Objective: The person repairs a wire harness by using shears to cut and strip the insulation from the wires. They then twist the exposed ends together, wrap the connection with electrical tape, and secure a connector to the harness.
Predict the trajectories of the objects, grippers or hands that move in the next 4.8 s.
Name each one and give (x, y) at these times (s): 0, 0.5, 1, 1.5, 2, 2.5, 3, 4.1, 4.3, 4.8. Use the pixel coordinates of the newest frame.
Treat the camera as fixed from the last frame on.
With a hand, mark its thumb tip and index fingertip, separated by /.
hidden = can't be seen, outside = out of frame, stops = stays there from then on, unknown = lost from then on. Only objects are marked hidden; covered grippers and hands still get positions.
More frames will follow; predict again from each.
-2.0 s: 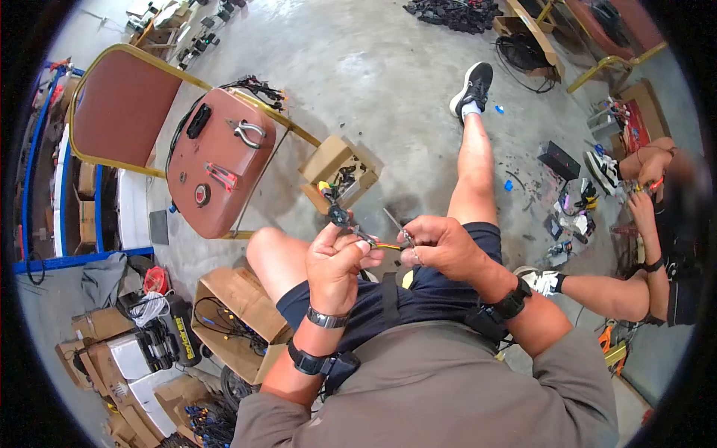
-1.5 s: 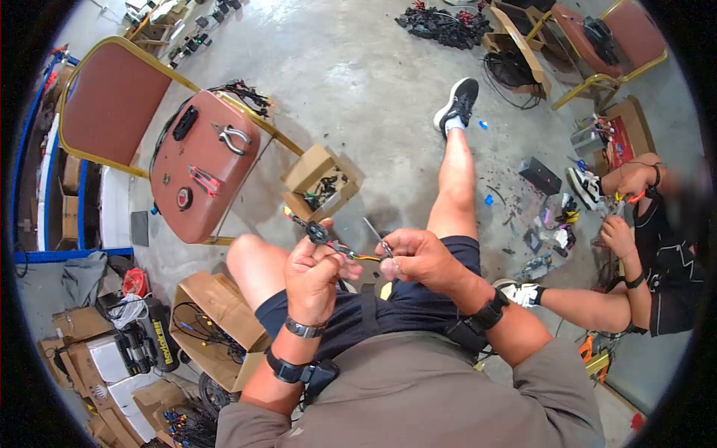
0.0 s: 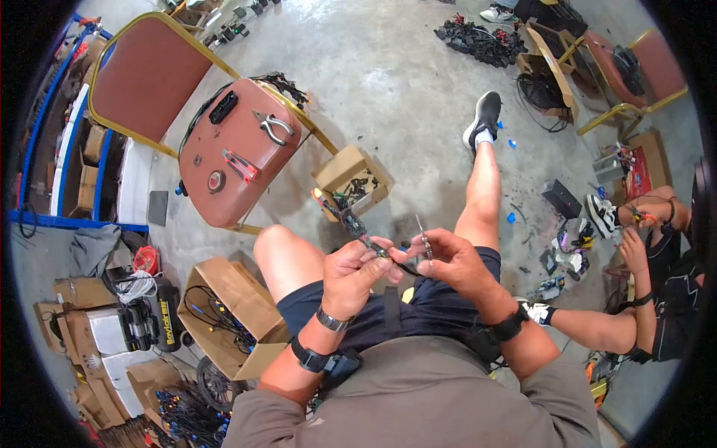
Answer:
black wire harness with yellow connectors: (361, 234) (369, 242) (376, 245) (376, 253) (391, 263) (394, 244) (393, 241) (376, 236) (372, 230) (369, 233)
small metal scissors: (426, 242) (417, 284) (420, 287) (421, 294) (436, 304) (433, 291) (423, 290) (411, 266) (410, 256) (410, 258)
left hand: (385, 260)/(389, 245) (397, 271)/(394, 258) (401, 274)/(405, 259) (405, 283)/(402, 282) (409, 298)/(410, 287) (409, 287)/(416, 270) (407, 279)/(417, 258) (387, 269)/(392, 261) (382, 261)/(389, 255) (378, 259)/(383, 256)
right hand: (418, 264)/(415, 241) (426, 310)/(416, 301) (427, 310)/(417, 303) (431, 318)/(422, 311) (446, 324)/(442, 322) (440, 313)/(435, 313) (430, 309)/(418, 309) (407, 286)/(399, 269) (409, 275)/(401, 261) (411, 276)/(401, 267)

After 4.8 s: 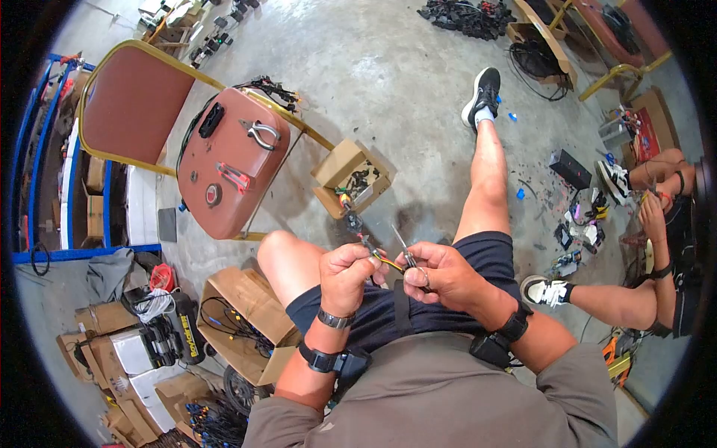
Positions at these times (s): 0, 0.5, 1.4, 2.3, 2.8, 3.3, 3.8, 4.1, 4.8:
black wire harness with yellow connectors: (361, 232) (352, 231) (355, 233) (357, 234) (356, 228) (358, 239) (363, 225) (362, 222) (340, 253)
small metal scissors: (407, 254) (400, 254) (396, 266) (396, 266) (399, 263) (400, 267) (407, 250) (412, 253) (405, 223)
left hand: (373, 258)/(378, 254) (361, 252)/(359, 253) (367, 260)/(374, 259) (362, 261)/(369, 264) (367, 258)/(378, 254) (370, 268)/(378, 266) (366, 254)/(377, 247) (373, 255)/(378, 241) (325, 279)/(325, 274)
right hand: (408, 273)/(399, 263) (403, 277)/(390, 264) (400, 289)/(395, 275) (402, 289)/(394, 280) (401, 281)/(392, 275) (406, 280)/(398, 279) (406, 272)/(399, 255) (415, 280)/(408, 257) (410, 243)/(402, 220)

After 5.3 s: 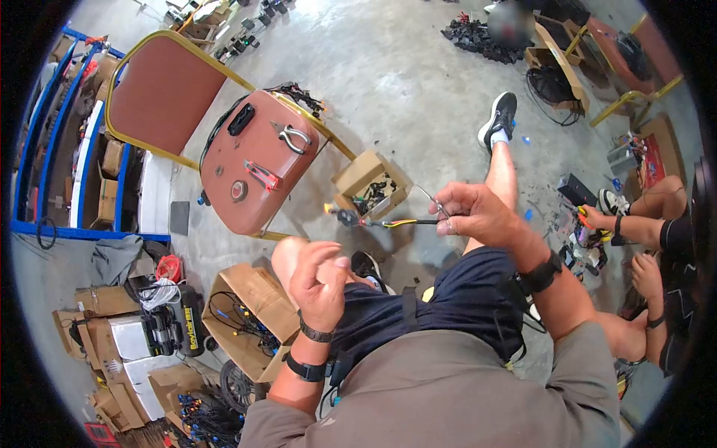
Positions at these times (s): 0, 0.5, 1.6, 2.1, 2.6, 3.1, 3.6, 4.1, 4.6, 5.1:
black wire harness with yellow connectors: (367, 222) (366, 233) (364, 233) (369, 248) (364, 237) (379, 224) (396, 231) (405, 235) (414, 230) (415, 238)
small metal scissors: (437, 206) (409, 256) (402, 275) (403, 304) (412, 276) (412, 265) (424, 256) (425, 252) (429, 241) (431, 245)
left hand: (342, 260)/(323, 238) (385, 254)/(395, 247) (383, 266)/(390, 258) (396, 290)/(400, 291) (391, 269)/(401, 249) (384, 258)/(391, 240) (386, 262)/(398, 250) (383, 263)/(398, 261) (386, 257)/(402, 266) (385, 261)/(399, 268)
right hand: (442, 232)/(434, 212) (412, 281)/(405, 265) (412, 301)/(410, 283) (418, 328)/(406, 310) (422, 302)/(420, 283) (424, 291)/(417, 270) (432, 282)/(428, 249) (432, 273)/(430, 237) (435, 254)/(434, 228) (444, 259)/(441, 239)

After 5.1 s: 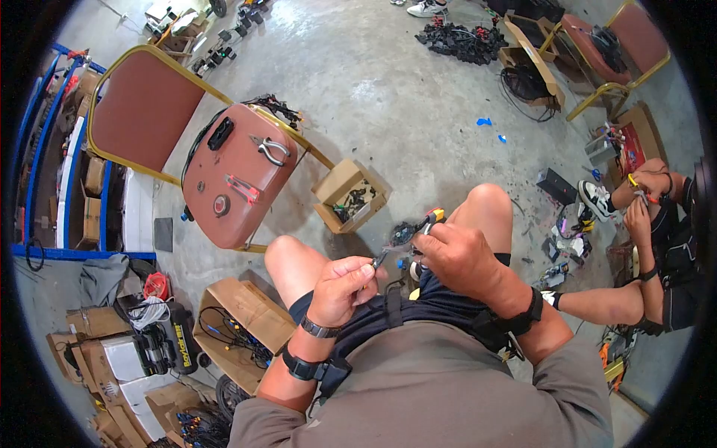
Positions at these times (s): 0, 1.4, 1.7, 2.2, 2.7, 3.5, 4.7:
black wire harness with yellow connectors: (395, 242) (399, 239) (401, 239) (410, 249) (413, 249) (417, 246) (380, 223)
small metal scissors: (411, 248) (418, 254) (424, 255) (423, 260) (424, 258) (423, 255) (397, 269)
left hand: (368, 267)/(381, 272) (380, 270)/(390, 270) (384, 271)/(391, 270) (396, 283)/(394, 274) (394, 281)/(393, 272) (393, 277)/(393, 269) (380, 258)/(382, 248)
right hand: (425, 260)/(421, 241) (427, 279)/(422, 254) (435, 271)/(429, 244) (442, 274)/(440, 254) (444, 274)/(447, 258) (448, 265)/(449, 253) (400, 290)/(396, 288)

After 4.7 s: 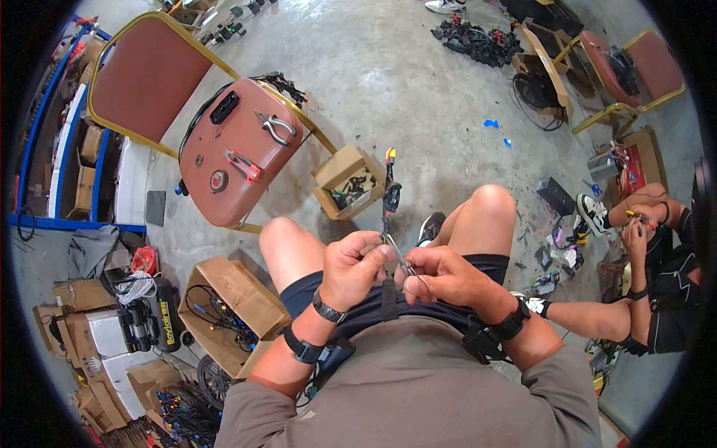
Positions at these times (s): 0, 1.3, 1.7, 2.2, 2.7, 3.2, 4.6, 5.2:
black wire harness with yellow connectors: (388, 213) (383, 223) (397, 236) (378, 240) (373, 241) (374, 252) (374, 239) (367, 243)
small metal scissors: (403, 262) (412, 267) (425, 280) (416, 279) (417, 282) (422, 283) (416, 285) (412, 291)
left hand: (384, 249)/(387, 239) (397, 262)/(393, 259) (393, 272)/(395, 265) (394, 271)/(402, 268) (399, 273)/(398, 273) (407, 282)/(397, 284) (400, 281)/(394, 282) (396, 276)/(385, 280)
right hand: (406, 284)/(400, 282) (420, 285)/(415, 289) (437, 301)/(435, 304) (430, 302)/(422, 299) (429, 307)/(412, 294) (439, 305)/(425, 299) (427, 307)/(414, 300) (420, 314)/(411, 306)

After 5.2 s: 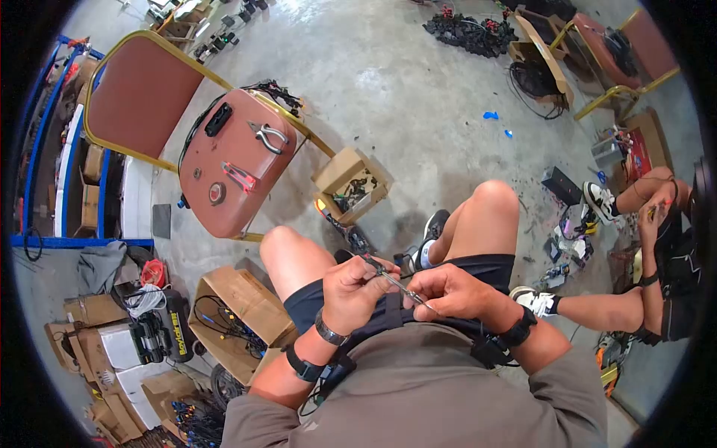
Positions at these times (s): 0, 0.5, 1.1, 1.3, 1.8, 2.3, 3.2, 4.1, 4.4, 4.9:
black wire harness with yellow connectors: (358, 244) (352, 244) (355, 246) (354, 246) (354, 249) (356, 255) (364, 238) (367, 242) (383, 256) (336, 239)
small metal scissors: (407, 291) (406, 285) (409, 285) (409, 286) (409, 286) (408, 291) (412, 280) (412, 283) (421, 287) (420, 282)
left hand: (390, 276)/(379, 281) (389, 271)/(379, 272) (393, 271)/(386, 272) (393, 271)/(387, 273) (396, 273)/(390, 276) (395, 278)/(389, 284) (397, 271)/(390, 274) (394, 275)/(385, 280) (388, 282)/(377, 283) (366, 263)/(369, 261)
right hand: (415, 315)/(408, 307) (412, 308)/(406, 300) (415, 307)/(410, 299) (414, 307)/(409, 300) (414, 309)/(406, 300) (418, 315)/(405, 304) (418, 303)/(408, 292) (421, 307)/(411, 296) (434, 308)/(429, 303) (421, 306)/(417, 293)

